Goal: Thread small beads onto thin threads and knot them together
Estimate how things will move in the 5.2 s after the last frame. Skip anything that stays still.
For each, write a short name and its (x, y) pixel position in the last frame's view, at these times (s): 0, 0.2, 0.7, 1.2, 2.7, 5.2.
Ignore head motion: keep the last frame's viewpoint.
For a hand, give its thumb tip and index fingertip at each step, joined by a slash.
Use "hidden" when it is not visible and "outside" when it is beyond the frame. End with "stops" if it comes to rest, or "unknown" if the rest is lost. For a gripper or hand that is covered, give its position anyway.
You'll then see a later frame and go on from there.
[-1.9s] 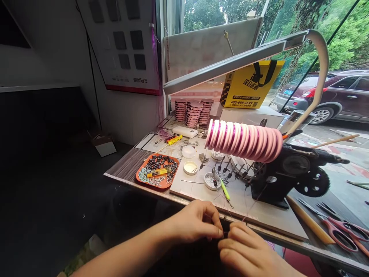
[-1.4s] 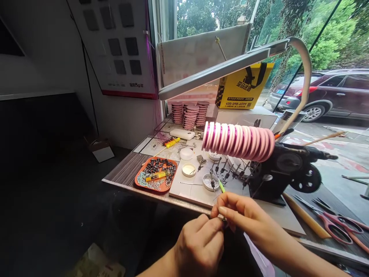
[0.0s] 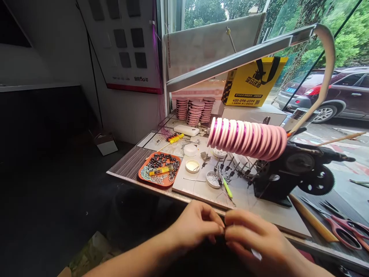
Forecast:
thin purple thread with small metal fitting: (224, 228) (225, 230) (226, 231) (225, 220) (225, 221) (247, 253)
left hand: (223, 236)/(222, 237) (222, 235)/(219, 233) (223, 235)/(221, 234) (217, 233)/(225, 242) (220, 235)/(228, 245) (249, 257)/(244, 258)
right hand: (230, 233)/(224, 240) (227, 244)/(220, 248) (229, 251)/(217, 246) (215, 206)/(221, 218) (217, 210)/(221, 220) unknown

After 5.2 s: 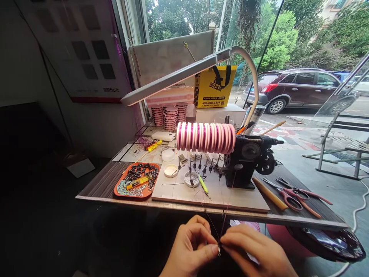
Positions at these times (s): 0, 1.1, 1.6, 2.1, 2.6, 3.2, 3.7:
thin purple thread with small metal fitting: (219, 246) (217, 247) (213, 238) (219, 243) (215, 229) (178, 217) (180, 231)
left hand: (220, 249)/(218, 251) (218, 259)/(216, 250) (218, 247)/(216, 245) (224, 250)/(215, 250) (222, 235)/(212, 241) (185, 224)/(173, 228) (176, 206)/(176, 209)

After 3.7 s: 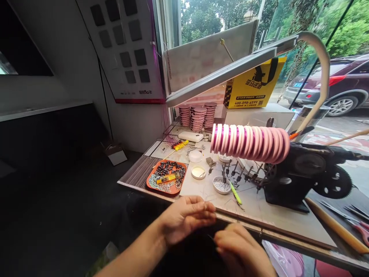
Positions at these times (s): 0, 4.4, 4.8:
wooden stick: (337, 227) hidden (230, 219)
left hand: (210, 206)/(209, 209) outside (204, 239)/(199, 262)

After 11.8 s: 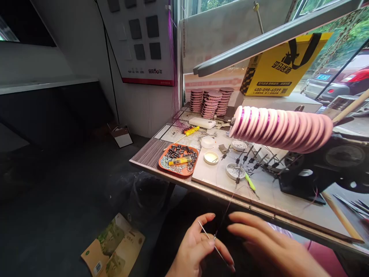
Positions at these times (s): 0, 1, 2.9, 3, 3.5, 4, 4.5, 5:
thin purple thread with small metal fitting: (217, 232) (224, 218) hidden hidden hidden hidden hidden hidden
thin metal needle: (215, 246) hidden (211, 164) stops
left hand: (216, 238)/(218, 219) (223, 161)/(222, 160) (213, 215)/(208, 209) (213, 217)/(209, 215) (213, 226)/(213, 228) (209, 228)/(212, 234) (208, 229)/(210, 234) (205, 229)/(209, 234)
right hand: (250, 240)/(225, 229) (235, 215)/(230, 221) unknown

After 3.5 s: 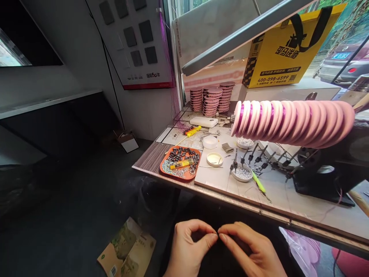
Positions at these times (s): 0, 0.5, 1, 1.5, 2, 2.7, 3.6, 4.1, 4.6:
left hand: (218, 235)/(218, 237) (214, 237)/(217, 243) (213, 238)/(216, 244) (210, 238)/(215, 244) (210, 238)/(214, 244) (206, 237)/(215, 247) (207, 240)/(215, 250) stops
right hand: (223, 235)/(219, 239) (223, 240)/(220, 244) (223, 239)/(219, 245) (223, 241)/(220, 246) (223, 241)/(219, 246) (222, 240)/(218, 250) (216, 241)/(218, 254) (216, 239)/(219, 255) (218, 240)/(221, 255)

